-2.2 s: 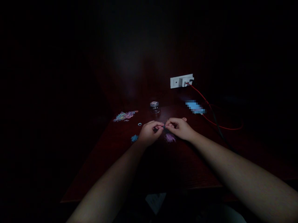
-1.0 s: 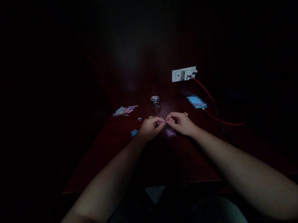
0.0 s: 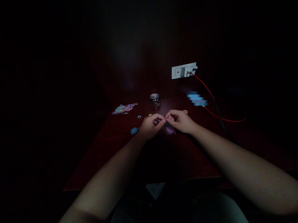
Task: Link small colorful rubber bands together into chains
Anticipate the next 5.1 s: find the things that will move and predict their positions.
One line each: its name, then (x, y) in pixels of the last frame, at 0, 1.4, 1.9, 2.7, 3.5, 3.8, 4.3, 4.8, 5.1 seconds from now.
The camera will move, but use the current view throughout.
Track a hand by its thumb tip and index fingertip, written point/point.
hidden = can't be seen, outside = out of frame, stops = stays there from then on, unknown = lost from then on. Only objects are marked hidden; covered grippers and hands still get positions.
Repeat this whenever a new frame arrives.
small blue band: (165, 120) (165, 119) (165, 120) (135, 119) (132, 130) hidden hidden hidden hidden
left hand: (165, 121)/(165, 121) (163, 120)/(162, 120) (162, 121)/(162, 121) (133, 120)/(133, 120) (129, 131)/(130, 130) (128, 130)/(130, 130) (125, 125)/(126, 123) (127, 119)/(127, 115) (127, 116)/(127, 114)
right hand: (166, 121)/(166, 121) (168, 120)/(168, 121) (168, 122)/(169, 123) (166, 121)/(166, 121) (168, 119)/(168, 120) (168, 119)/(169, 119) (168, 119)/(169, 120) (169, 118)/(169, 120) (169, 116)/(169, 115)

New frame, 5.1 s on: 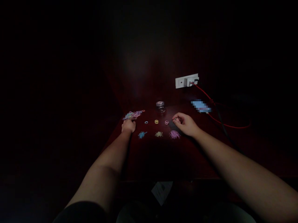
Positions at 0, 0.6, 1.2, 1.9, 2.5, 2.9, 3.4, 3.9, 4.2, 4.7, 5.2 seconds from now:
small yellow band: hidden hidden (135, 119) (171, 119) (169, 122) stops
left hand: (136, 122)/(135, 119) (135, 122)/(133, 118) (135, 120)/(136, 118) (168, 121)/(168, 120) (168, 123)/(166, 120) (168, 124)/(166, 121) (166, 123)/(165, 118) (167, 123)/(166, 119) (167, 123)/(166, 119) (166, 123)/(166, 120) (168, 125)/(168, 125)

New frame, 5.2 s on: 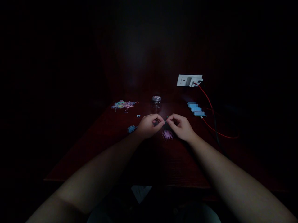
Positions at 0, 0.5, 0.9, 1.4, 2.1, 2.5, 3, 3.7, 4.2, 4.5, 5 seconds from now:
small yellow band: (165, 121) (165, 121) (165, 122) (165, 123) (164, 123) (164, 123) (163, 122) (151, 129) hidden hidden hidden
left hand: (163, 123)/(163, 123) (163, 122)/(164, 122) (163, 123)/(163, 123) (162, 123)/(163, 123) (162, 124)/(163, 124) (162, 123)/(163, 123) (161, 124)/(162, 124) (149, 128)/(152, 128) (150, 125)/(153, 125) (125, 108)/(126, 107) (124, 115)/(125, 112)

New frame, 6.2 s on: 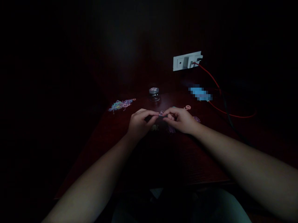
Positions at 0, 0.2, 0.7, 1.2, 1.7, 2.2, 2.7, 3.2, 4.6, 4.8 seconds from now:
small purple band: (160, 115) (162, 116) (162, 117) (163, 117) (163, 119) stops
left hand: (157, 116)/(158, 115) (160, 117)/(162, 116) (159, 118)/(161, 117) (160, 119)/(162, 117) (161, 122)/(163, 120) (161, 122)/(162, 122) (162, 123)/(163, 122) (161, 123)/(162, 124) stops
right hand: (163, 120)/(162, 118) (164, 119)/(163, 118) (165, 119)/(165, 120) (166, 119)/(166, 120) (166, 120)/(166, 122) (165, 124)/(163, 123) (165, 122)/(166, 123) stops

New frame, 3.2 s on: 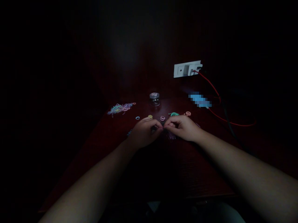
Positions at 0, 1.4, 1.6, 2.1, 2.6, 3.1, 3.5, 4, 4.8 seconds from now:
right hand: (165, 128)/(165, 130) (167, 128)/(166, 128) (167, 128)/(166, 128) (167, 128)/(166, 128) (166, 129)/(166, 128) (167, 128)/(166, 128) (166, 128)/(166, 128) (175, 127)/(174, 127) (175, 130)/(172, 130)

